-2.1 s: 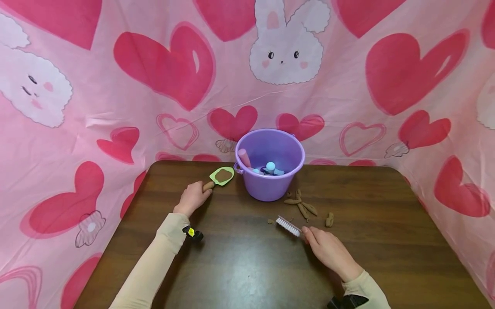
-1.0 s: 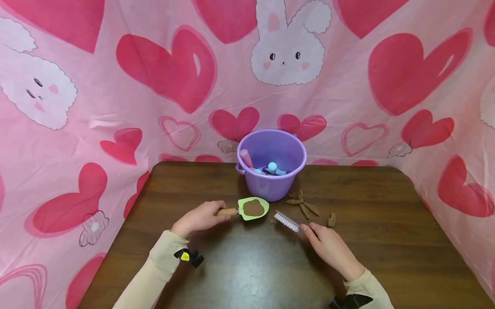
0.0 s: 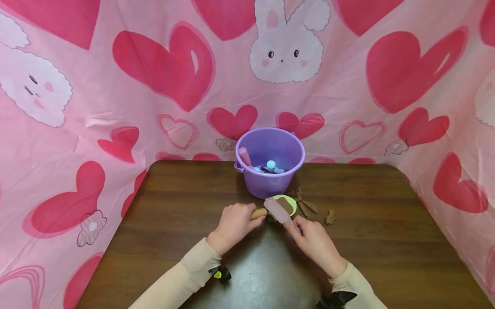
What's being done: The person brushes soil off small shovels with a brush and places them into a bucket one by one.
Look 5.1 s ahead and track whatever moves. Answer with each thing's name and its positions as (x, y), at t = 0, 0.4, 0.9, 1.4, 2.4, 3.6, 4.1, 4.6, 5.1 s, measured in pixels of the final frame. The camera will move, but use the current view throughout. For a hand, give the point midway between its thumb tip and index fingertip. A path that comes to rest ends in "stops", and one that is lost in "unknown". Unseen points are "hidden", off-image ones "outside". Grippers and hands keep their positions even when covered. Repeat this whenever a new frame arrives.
pink scrub brush: (283, 216) (289, 214) (290, 216) (285, 217) (286, 216) (303, 210) (290, 212) (289, 214) (299, 207)
right hand: (292, 230) (296, 231) (298, 232) (296, 233) (295, 230) (310, 226) (299, 228) (300, 229) (306, 224)

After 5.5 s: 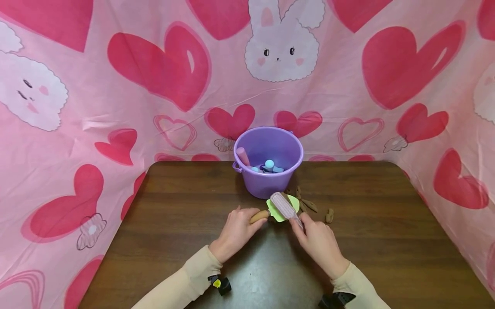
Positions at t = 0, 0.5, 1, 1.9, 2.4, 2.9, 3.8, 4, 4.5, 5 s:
pink scrub brush: (288, 211) (303, 204) (294, 211) (287, 214) (306, 206) (304, 210) (288, 222) (291, 221) (295, 220) (299, 216)
right hand: (299, 227) (310, 220) (302, 227) (298, 229) (313, 222) (311, 226) (291, 232) (294, 231) (297, 231) (301, 228)

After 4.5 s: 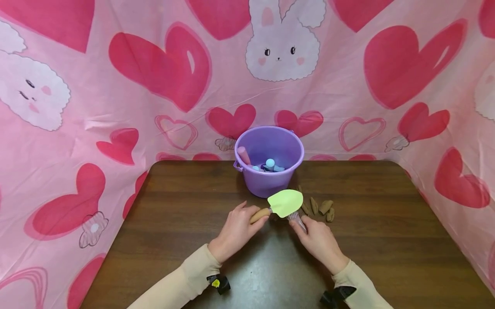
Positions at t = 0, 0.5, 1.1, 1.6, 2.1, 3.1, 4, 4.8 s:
pink scrub brush: (296, 219) (299, 216) (301, 216) (296, 217) (305, 211) stops
right hand: (298, 230) (302, 227) (302, 227) (299, 227) (309, 224) (309, 224) (312, 222) (312, 221)

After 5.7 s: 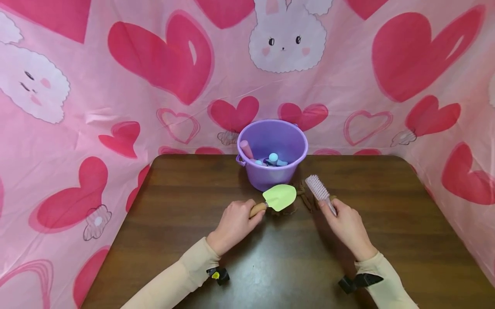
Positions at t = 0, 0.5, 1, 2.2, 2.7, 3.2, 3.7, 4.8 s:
green shovel with wooden handle: (271, 203) (271, 205) (272, 204) (263, 157) (259, 157) (264, 158) stops
pink scrub brush: (321, 193) (321, 197) (321, 196) (309, 204) (308, 209) (310, 211) (312, 213) (358, 215)
left hand: (259, 216) (258, 218) (261, 217) (247, 153) (253, 151) (251, 158) (234, 188) (225, 208)
right hand: (327, 211) (327, 212) (327, 213) (319, 221) (317, 224) (319, 225) (322, 229) (366, 228)

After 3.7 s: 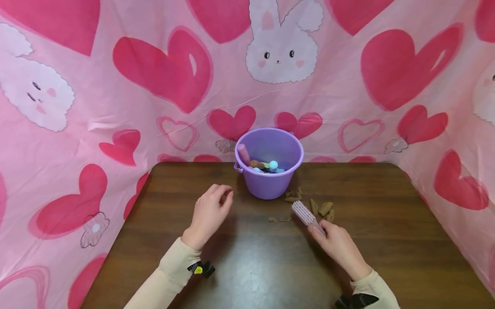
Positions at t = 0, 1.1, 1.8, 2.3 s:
pink scrub brush: (308, 218) (353, 220) stops
left hand: (232, 194) (223, 213) stops
right hand: (317, 234) (362, 233) (359, 241) (360, 240)

